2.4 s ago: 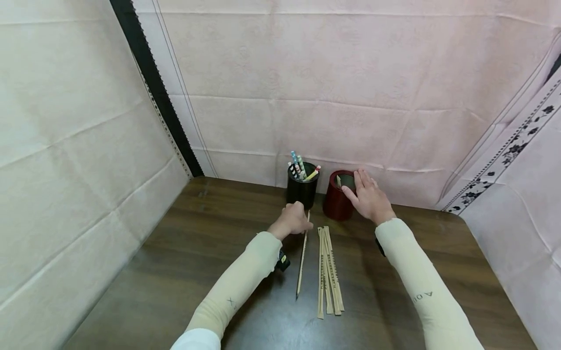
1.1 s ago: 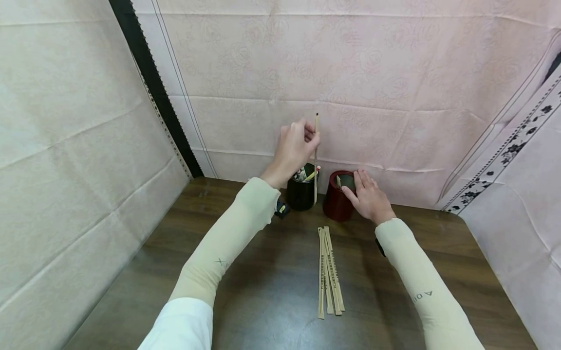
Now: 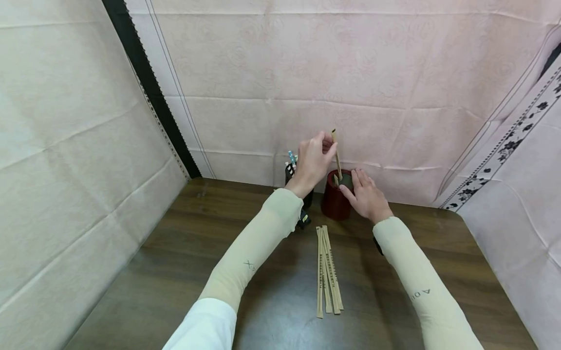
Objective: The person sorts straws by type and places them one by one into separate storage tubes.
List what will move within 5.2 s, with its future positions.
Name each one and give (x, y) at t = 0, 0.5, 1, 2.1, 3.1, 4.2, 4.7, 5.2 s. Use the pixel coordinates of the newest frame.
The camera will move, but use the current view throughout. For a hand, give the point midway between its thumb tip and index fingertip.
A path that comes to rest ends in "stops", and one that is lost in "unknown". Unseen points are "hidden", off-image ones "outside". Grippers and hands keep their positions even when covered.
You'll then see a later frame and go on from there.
paper-wrapped straw: (338, 161) (331, 178) stops
paper-wrapped straw: (320, 273) (320, 273) (320, 273) (320, 273) (321, 271) (307, 256) (304, 222) (311, 184)
left hand: (334, 143) (330, 150) (315, 173) (311, 232) (315, 247) (306, 233) (303, 202) (314, 164)

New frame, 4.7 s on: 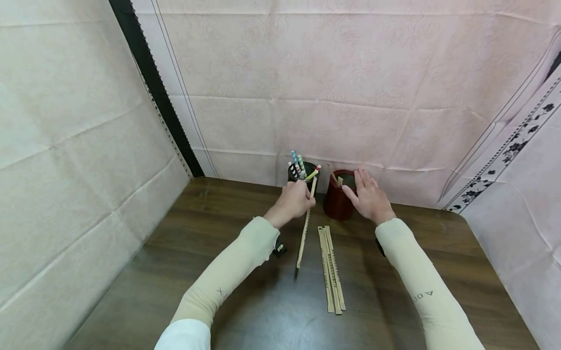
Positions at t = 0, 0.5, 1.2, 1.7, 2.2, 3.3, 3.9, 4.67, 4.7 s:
paper-wrapped straw: (307, 222) (314, 184) (321, 130) (336, 131) (342, 151) hidden hidden hidden hidden
left hand: (306, 202) (317, 164) (319, 116) (333, 121) (338, 139) (326, 151) (317, 193) (318, 229) (318, 230)

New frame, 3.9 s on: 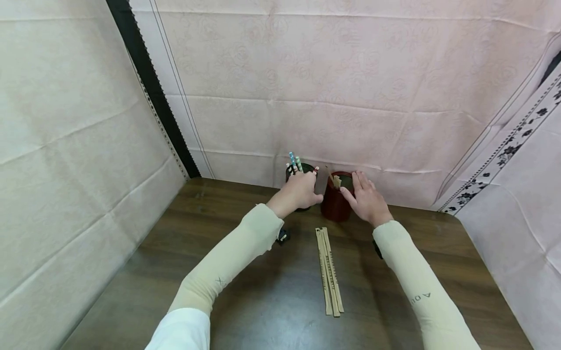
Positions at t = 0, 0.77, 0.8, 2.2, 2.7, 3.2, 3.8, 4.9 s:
paper-wrapped straw: (323, 272) (323, 272) (323, 272) (318, 269) (316, 258) (310, 233) (312, 193) (335, 128)
left hand: (315, 195) (316, 230) (316, 231) (315, 241) (315, 232) (308, 209) (311, 169) (330, 115)

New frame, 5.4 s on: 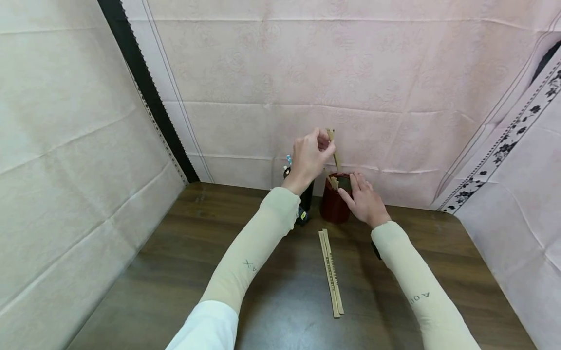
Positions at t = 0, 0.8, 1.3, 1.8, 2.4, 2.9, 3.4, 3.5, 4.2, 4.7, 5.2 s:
paper-wrapped straw: (336, 156) (333, 181) stops
paper-wrapped straw: (329, 275) (329, 275) (329, 275) (329, 275) (329, 275) (329, 275) (331, 273) (332, 273) (321, 270) (319, 262) (311, 250)
left hand: (329, 142) (330, 160) (322, 155) (316, 191) (314, 232) (318, 247) (321, 247) (321, 248) (323, 248) (320, 240) (313, 229)

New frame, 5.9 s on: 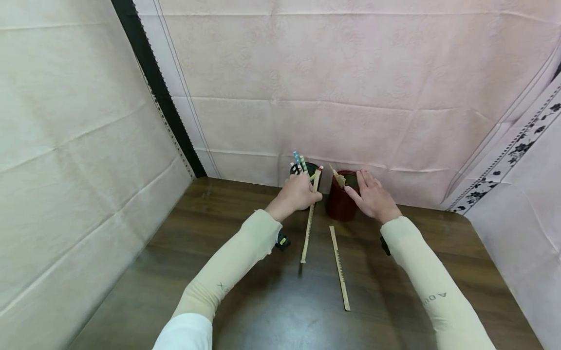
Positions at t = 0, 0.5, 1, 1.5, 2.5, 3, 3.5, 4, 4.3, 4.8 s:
paper-wrapped straw: (310, 217) (316, 186) (326, 149) (335, 123) (344, 149) hidden hidden hidden hidden hidden
left hand: (312, 197) (318, 169) (328, 133) (333, 108) (342, 137) (341, 143) (333, 149) (328, 180) (327, 199) (326, 227)

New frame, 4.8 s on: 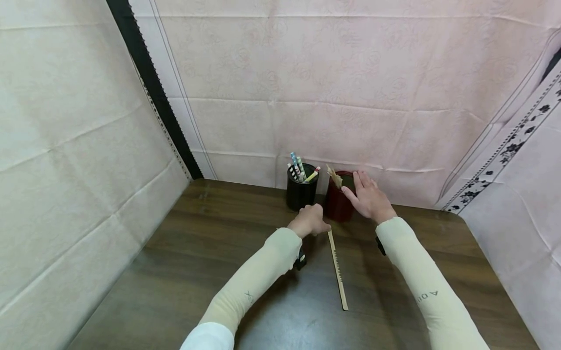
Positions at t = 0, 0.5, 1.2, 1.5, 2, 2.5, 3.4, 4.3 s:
paper-wrapped straw: (337, 268) (337, 268) (333, 267) (328, 266) (325, 263) (318, 254) (310, 205) (330, 130)
left hand: (324, 227) (325, 241) (328, 238) (327, 238) (325, 237) (319, 226) (310, 180) (322, 111)

